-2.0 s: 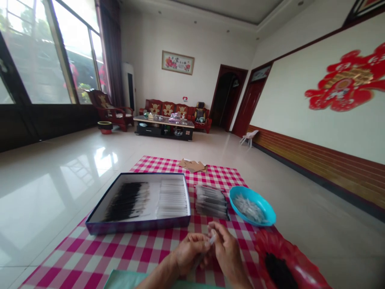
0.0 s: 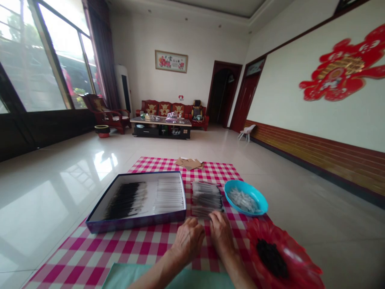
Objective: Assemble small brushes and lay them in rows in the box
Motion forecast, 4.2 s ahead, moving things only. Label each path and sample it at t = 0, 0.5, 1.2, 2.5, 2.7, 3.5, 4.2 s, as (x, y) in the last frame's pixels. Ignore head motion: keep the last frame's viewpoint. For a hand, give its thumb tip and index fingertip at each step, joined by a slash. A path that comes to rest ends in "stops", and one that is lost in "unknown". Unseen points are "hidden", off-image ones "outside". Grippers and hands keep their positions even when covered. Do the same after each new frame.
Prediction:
translucent white pen barrel: (206, 219) (204, 222) (201, 227) (189, 231) stops
left hand: (202, 232)/(202, 237) (202, 230)/(207, 222) (201, 232)/(204, 234) (201, 230)/(203, 233) (201, 231)/(204, 233) stops
right hand: (215, 220)/(207, 216) (214, 228)/(207, 220) (210, 226)/(207, 228) (209, 229)/(207, 225) (209, 230)/(206, 228) (209, 232)/(208, 221) (211, 230)/(206, 225)

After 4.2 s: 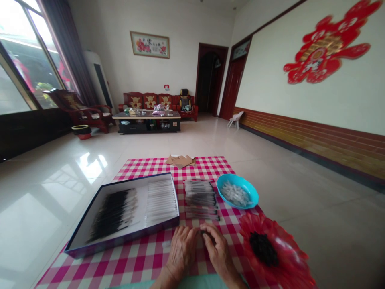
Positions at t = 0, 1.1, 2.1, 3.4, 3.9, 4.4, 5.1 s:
translucent white pen barrel: (182, 238) (183, 240) (164, 255) hidden (114, 190) (178, 236) (186, 252)
small black pen plug: (202, 232) (258, 236) hidden hidden hidden hidden hidden
left hand: (194, 237)/(201, 233) (195, 236)/(200, 234) (185, 246)/(186, 247) unknown
right hand: (205, 233)/(201, 229) (262, 239)/(259, 230) (227, 233)/(221, 231) unknown

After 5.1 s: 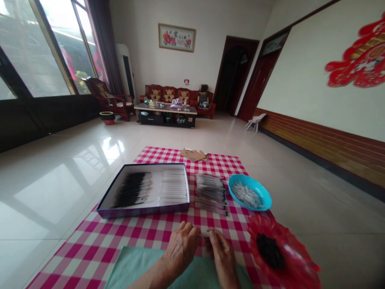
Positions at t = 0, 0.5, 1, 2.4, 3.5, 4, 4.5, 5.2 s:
translucent white pen barrel: (194, 234) (197, 242) (201, 236) (201, 244) (203, 239) (193, 250) (192, 240) (193, 246)
small clear pen cap: hidden hidden (214, 230) (212, 236) (213, 230) (241, 227) (245, 191) hidden
left hand: (198, 236)/(199, 240) (205, 238)/(202, 252) (203, 234)/(204, 239) (207, 241)/(205, 251) (209, 236)/(209, 246) (200, 239)/(202, 256) (200, 236)/(195, 249) (200, 246)/(204, 252)
right hand: (211, 233)/(207, 229) (215, 232)/(212, 233) (220, 228)/(213, 225) (216, 233)/(212, 235) (220, 231)/(211, 226) (246, 227)/(241, 222) (244, 189)/(244, 187) (214, 223)/(213, 217)

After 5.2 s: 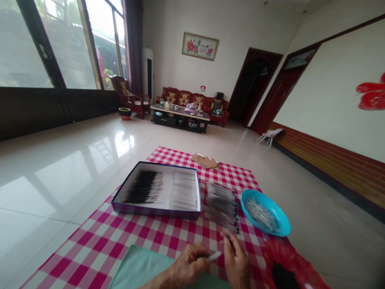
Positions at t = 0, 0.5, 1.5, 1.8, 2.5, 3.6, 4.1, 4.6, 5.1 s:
translucent white pen barrel: (203, 261) (182, 198) hidden hidden hidden hidden hidden hidden hidden
translucent white pen barrel: (220, 230) (220, 230) (218, 234) (221, 226) (206, 228) (197, 243) stops
left hand: (212, 263)/(214, 270) (186, 198)/(189, 198) (202, 206)/(203, 207) (210, 234)/(211, 239) (201, 222)/(202, 228) (207, 243)/(207, 246) stops
right hand: (226, 240)/(225, 232) (226, 241)/(223, 234) (226, 238)/(223, 232) (229, 237)/(225, 230) (228, 242)/(225, 237) (220, 243)/(216, 240) stops

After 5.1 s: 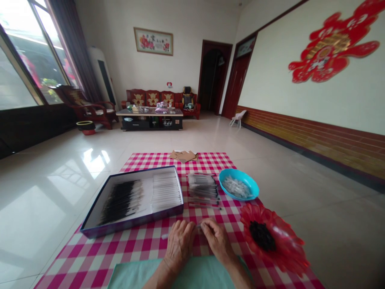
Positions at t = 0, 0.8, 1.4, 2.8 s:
right hand: (204, 224)/(201, 226) (202, 227)/(201, 218) (205, 225)/(202, 223) (206, 229)/(202, 228)

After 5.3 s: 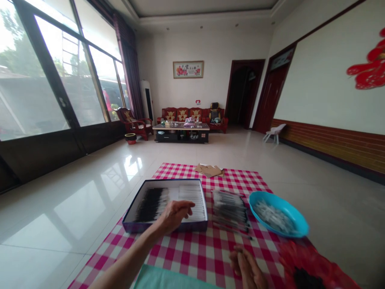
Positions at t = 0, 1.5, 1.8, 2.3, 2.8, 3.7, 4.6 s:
translucent white pen barrel: (177, 208) (217, 255) (218, 254) (223, 261) stops
left hand: (186, 208)/(193, 206) (223, 259)/(226, 261) (223, 256)/(226, 259) (227, 261)/(228, 271) (225, 256)/(225, 261) (228, 258)/(225, 264) (228, 258)/(227, 267)
right hand: (241, 254)/(236, 250) (234, 254)/(231, 258) (235, 252)/(233, 253) (238, 255)/(234, 251) (237, 250)/(232, 249) (241, 251)/(233, 247) (238, 253)/(236, 250)

